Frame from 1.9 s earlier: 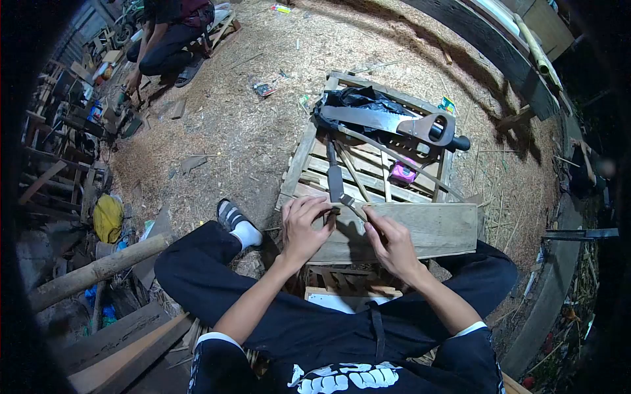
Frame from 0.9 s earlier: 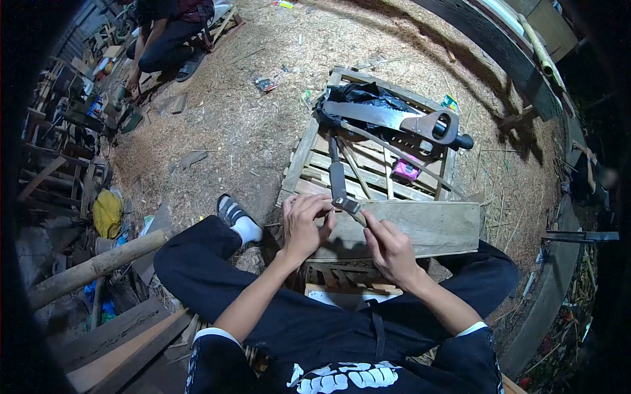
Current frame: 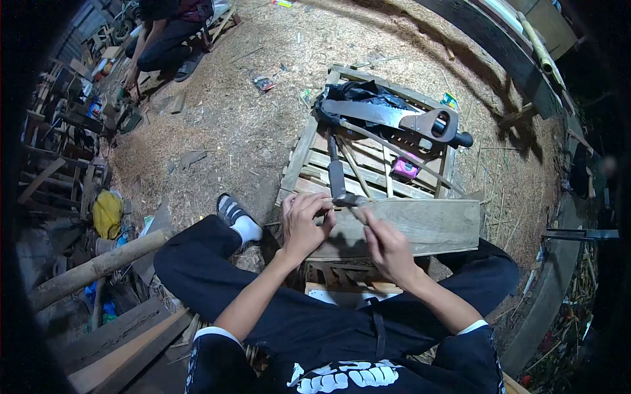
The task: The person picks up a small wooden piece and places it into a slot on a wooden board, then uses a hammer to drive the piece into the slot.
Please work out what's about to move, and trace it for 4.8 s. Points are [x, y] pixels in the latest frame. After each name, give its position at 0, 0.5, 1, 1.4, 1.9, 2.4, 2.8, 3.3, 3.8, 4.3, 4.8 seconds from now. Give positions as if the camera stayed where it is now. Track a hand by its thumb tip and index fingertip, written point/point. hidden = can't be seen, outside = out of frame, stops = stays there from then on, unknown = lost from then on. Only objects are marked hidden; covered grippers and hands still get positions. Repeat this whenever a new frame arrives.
right hand: [366, 227]/[365, 203] [364, 229]/[362, 203] [365, 230]/[361, 204] [362, 231]/[357, 205] [360, 231]/[355, 206] [362, 230]/[359, 205] [365, 226]/[361, 202] [362, 229]/[357, 207] [362, 231]/[357, 206] [363, 231]/[358, 206] [360, 234]/[354, 209]

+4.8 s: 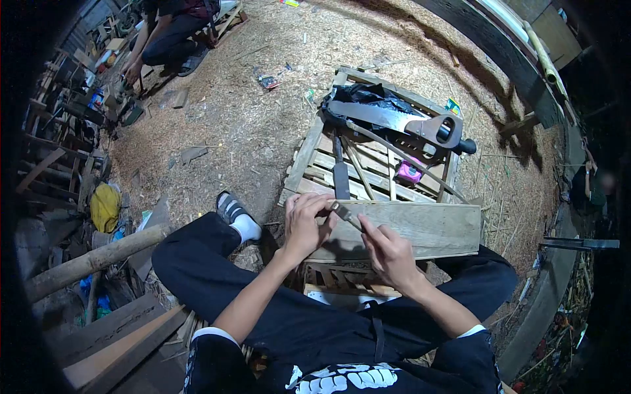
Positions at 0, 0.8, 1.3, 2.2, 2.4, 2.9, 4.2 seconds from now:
small hammer with wooden handle: [353, 220] [352, 219] [351, 221] [353, 220] [349, 221] [351, 223] [375, 190]
small thin wooden piece: [331, 210] [332, 209] [330, 210] [330, 209] hidden hidden [355, 208]
right hand: [364, 237]/[359, 212] [365, 235]/[358, 211] [364, 237]/[359, 213] [364, 237]/[357, 212] [362, 235]/[355, 210] [364, 240]/[357, 215] [358, 213]/[371, 185]

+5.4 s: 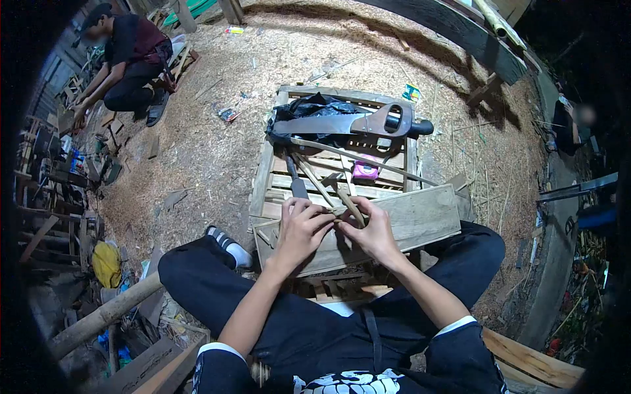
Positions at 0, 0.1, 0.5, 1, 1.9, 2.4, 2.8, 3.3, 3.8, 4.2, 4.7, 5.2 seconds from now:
small hammer with wooden handle: [347, 202] [349, 202] [346, 201] [346, 201] [335, 207] [339, 205] [339, 205] [336, 207] [334, 207] [334, 207] [337, 205] [333, 202]
small thin wooden piece: [337, 218] [337, 219] [336, 220] [338, 222] [333, 221] [336, 223] [335, 224] [334, 223] [334, 223] [333, 223] [334, 223] [319, 227]
left hand: [330, 224]/[332, 214] [330, 224]/[333, 214] [327, 224]/[330, 215] [326, 224]/[330, 215] [323, 229]/[331, 216] [324, 227]/[332, 215] [325, 227]/[332, 216] [322, 227]/[331, 215] [324, 227]/[329, 215] [326, 228]/[330, 217] [324, 228]/[330, 213] [314, 231]/[316, 221]
right hand: [340, 222]/[346, 198] [340, 221]/[346, 199] [339, 219]/[342, 200] [339, 222]/[340, 205] [334, 227]/[336, 203] [337, 225]/[339, 204] [336, 226]/[338, 205] [337, 225]/[338, 206] [335, 225]/[338, 208] [336, 226]/[338, 208] [336, 223]/[339, 204] [326, 221]/[329, 201]

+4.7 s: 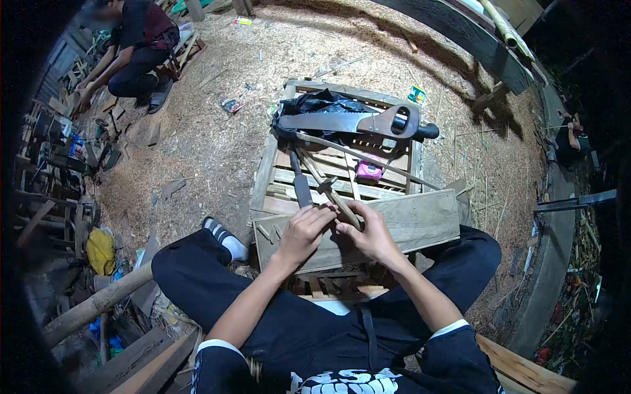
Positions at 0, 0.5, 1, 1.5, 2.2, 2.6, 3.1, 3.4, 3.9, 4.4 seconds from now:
small hammer with wooden handle: [340, 203] [336, 200] [318, 201] [312, 202] [337, 228] [340, 234] [339, 237] [337, 240] stops
long grey wooden board: [361, 231] [356, 233] [347, 235] stops
small thin wooden piece: [336, 222] [321, 225] [300, 225] [301, 223] [318, 225] stops
left hand: [325, 225]/[332, 211] [315, 228]/[319, 219] [298, 234]/[291, 214] [297, 233]/[293, 218] [315, 227]/[311, 224] stops
right hand: [338, 222]/[342, 203] [328, 219]/[332, 199] [310, 222]/[313, 204] [311, 220]/[314, 205] [344, 243]/[348, 227] [342, 252]/[343, 229] stops

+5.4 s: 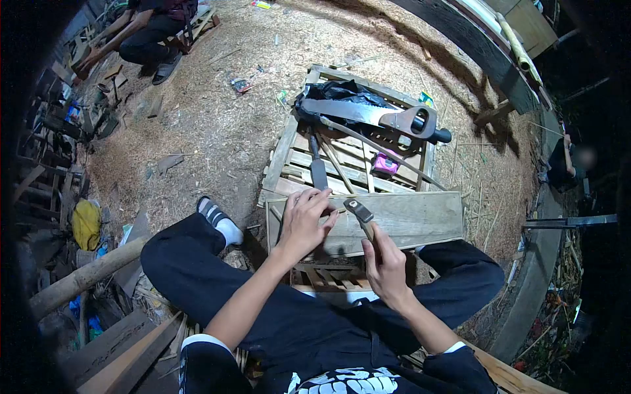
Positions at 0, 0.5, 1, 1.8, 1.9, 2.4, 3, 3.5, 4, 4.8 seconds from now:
small hammer with wooden handle: [366, 223] [369, 198] [368, 189] [365, 198] [361, 206] [367, 226] [361, 227] [361, 231] [361, 223] [377, 199]
right hand: [364, 239]/[370, 217] [371, 213]/[372, 196] [355, 210]/[359, 188] [364, 213]/[368, 194] [364, 221]/[367, 205] [368, 241]/[372, 218] [363, 242]/[366, 218] [367, 245]/[368, 221] [364, 241]/[367, 216] [381, 216]/[386, 192]

